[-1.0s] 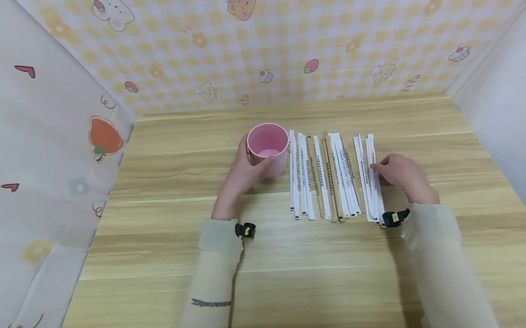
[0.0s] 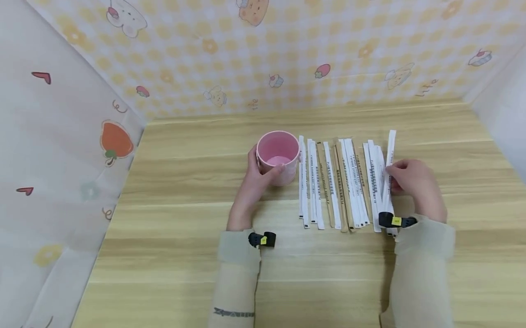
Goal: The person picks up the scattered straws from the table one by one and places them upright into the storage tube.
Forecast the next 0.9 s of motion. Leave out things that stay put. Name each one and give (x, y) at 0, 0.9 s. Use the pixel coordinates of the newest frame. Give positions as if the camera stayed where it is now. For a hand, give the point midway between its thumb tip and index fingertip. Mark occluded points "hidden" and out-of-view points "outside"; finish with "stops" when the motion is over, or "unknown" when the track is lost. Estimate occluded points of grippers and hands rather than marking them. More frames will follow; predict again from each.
white paper-wrapped straw: (388, 178) (373, 94)
right hand: (388, 169) (356, 108)

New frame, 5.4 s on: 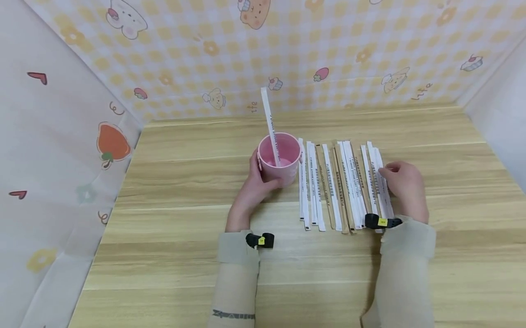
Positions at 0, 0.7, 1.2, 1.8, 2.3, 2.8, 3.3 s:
white paper-wrapped straw: (385, 190) (381, 188) (379, 188) (379, 188) (378, 188) (381, 186) (385, 179)
left hand: (269, 163) (265, 162) (262, 158) (261, 157) stops

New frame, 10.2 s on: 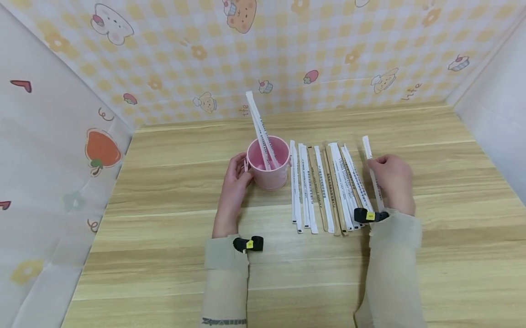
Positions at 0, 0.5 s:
white paper-wrapped straw: (375, 179) (372, 134)
right hand: (370, 163) (377, 119)

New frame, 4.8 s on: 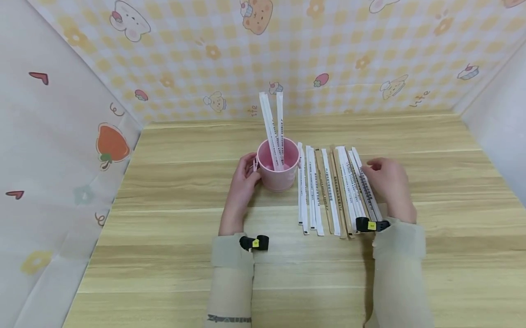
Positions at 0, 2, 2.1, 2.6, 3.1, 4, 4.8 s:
white paper-wrapped straw: (369, 190) (373, 179) (374, 177) (370, 145) (364, 113) (340, 105) (298, 129)
right hand: (365, 164) (370, 172) (372, 169) (368, 141) (354, 119) (326, 112) (293, 131)

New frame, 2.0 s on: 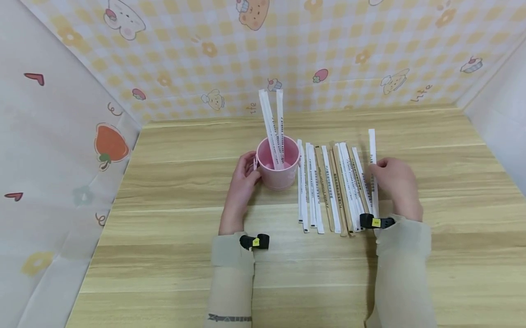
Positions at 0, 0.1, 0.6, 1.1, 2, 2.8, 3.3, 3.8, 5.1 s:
white paper-wrapped straw: (374, 177) (375, 174) (370, 141) (363, 109) (338, 101) (296, 127) (295, 127) (294, 127) (289, 125)
right hand: (371, 169) (373, 166) (368, 138) (353, 116) (324, 109) (292, 128) (290, 134) (289, 135) (344, 152)

